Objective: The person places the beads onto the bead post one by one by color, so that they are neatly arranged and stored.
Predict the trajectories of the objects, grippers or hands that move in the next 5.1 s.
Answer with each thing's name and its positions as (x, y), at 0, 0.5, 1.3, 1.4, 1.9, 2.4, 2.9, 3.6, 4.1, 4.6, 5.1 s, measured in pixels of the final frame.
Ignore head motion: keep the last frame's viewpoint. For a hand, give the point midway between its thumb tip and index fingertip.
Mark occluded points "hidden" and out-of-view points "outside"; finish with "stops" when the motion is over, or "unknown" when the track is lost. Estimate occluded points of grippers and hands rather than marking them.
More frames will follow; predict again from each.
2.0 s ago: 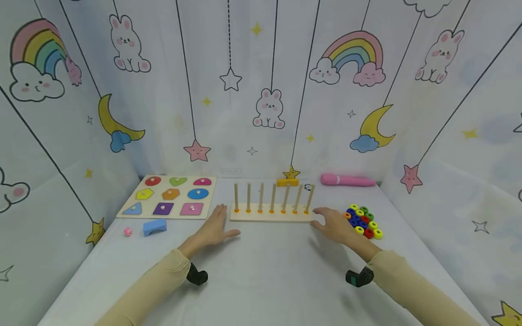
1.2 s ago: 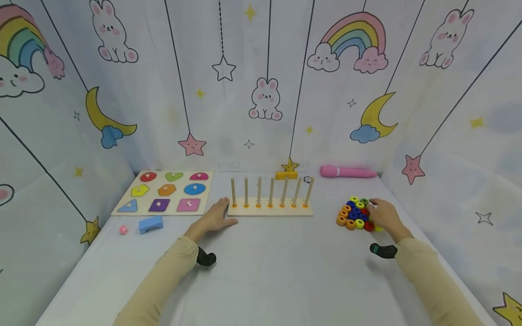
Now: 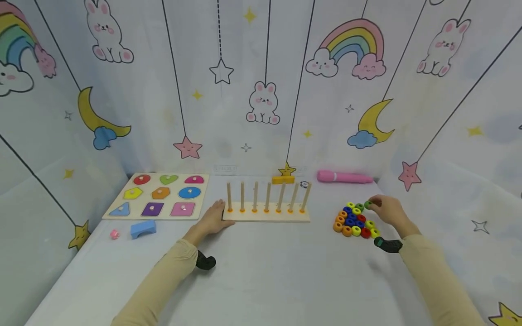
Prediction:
green ring bead: (368, 205) (312, 166) (238, 174) (233, 176) (228, 181) (230, 207) stops
green ring bead: (360, 207) (360, 207) (360, 207) (360, 207) (360, 207) (360, 207) (360, 207) (360, 207) (360, 207) (359, 205) (360, 190)
right hand: (370, 205) (314, 166) (238, 173) (233, 176) (228, 180) (252, 168) (313, 162) (365, 192) (370, 204) (362, 205) (361, 188)

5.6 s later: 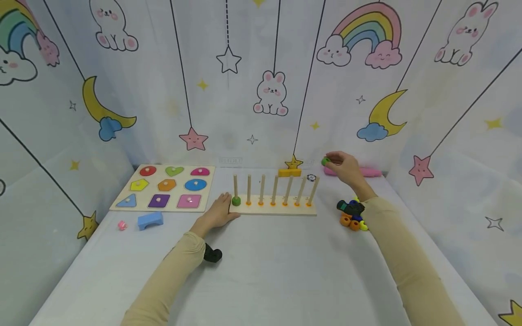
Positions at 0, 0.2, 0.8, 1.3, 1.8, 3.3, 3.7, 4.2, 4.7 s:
green ring bead: (325, 162) (304, 159) (251, 166) (236, 172) (237, 197) stops
yellow ring bead: (359, 199) (359, 199) (359, 199) (359, 199) (359, 199) (359, 199) (359, 199) (358, 198) (349, 189)
right hand: (327, 160) (306, 157) (251, 164) (235, 171) (240, 168) (362, 187) (366, 196) (359, 196) (352, 184)

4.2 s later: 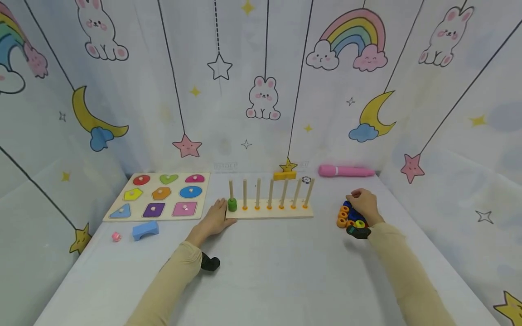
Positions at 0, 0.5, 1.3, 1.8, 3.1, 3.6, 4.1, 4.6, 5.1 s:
yellow ring bead: (352, 198) (342, 190) (290, 158) (250, 172) (245, 206) stops
right hand: (353, 196) (346, 184) (293, 152) (249, 169) (286, 158) (333, 171) (361, 192) (358, 201) (357, 202)

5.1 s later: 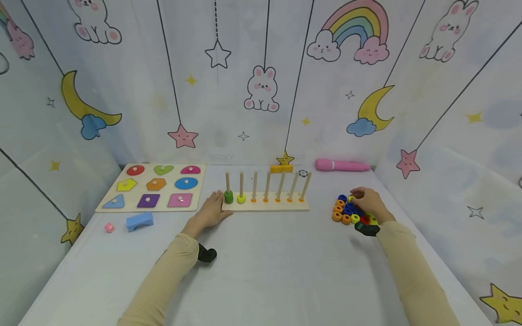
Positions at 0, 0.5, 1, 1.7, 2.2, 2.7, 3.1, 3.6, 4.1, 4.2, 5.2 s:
yellow ring bead: (352, 198) (338, 171) (289, 156) (242, 170) (242, 194) stops
yellow ring bead: (368, 211) (368, 211) (368, 211) (368, 211) (368, 211) (368, 211) (368, 211) (368, 211) (368, 211) (368, 211) (356, 187)
right hand: (353, 197) (341, 168) (290, 153) (242, 166) (245, 165) (278, 154) (317, 156) (355, 186) (371, 203) (372, 204) (359, 183)

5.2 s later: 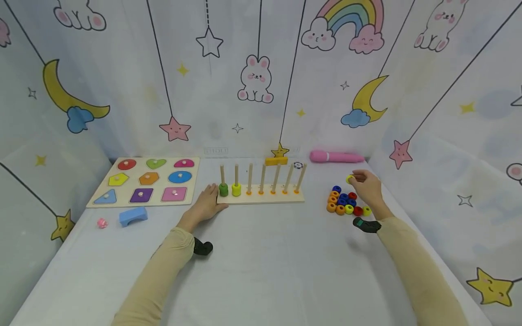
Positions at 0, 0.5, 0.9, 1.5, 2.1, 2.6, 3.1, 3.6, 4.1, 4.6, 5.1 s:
yellow ring bead: (350, 179) (301, 150) (259, 155) (236, 162) (237, 183) stops
yellow ring bead: (366, 211) (366, 211) (366, 211) (366, 211) (366, 211) (366, 211) (366, 211) (366, 211) (368, 216) (366, 203) (321, 160)
right hand: (353, 175) (303, 147) (259, 152) (236, 160) (258, 148) (309, 150) (345, 171) (365, 195) (368, 212) (365, 199) (322, 157)

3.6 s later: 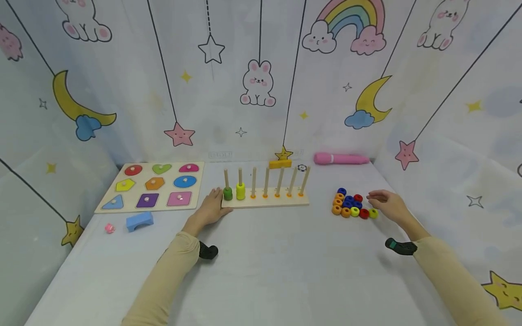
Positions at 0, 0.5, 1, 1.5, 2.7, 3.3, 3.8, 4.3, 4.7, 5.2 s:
yellow ring bead: (374, 213) (374, 218) (371, 205) (325, 162) (241, 166) (241, 181) stops
right hand: (370, 197) (374, 214) (371, 200) (325, 159) (238, 164) (264, 153) (316, 152) (351, 182) (356, 201) (355, 208)

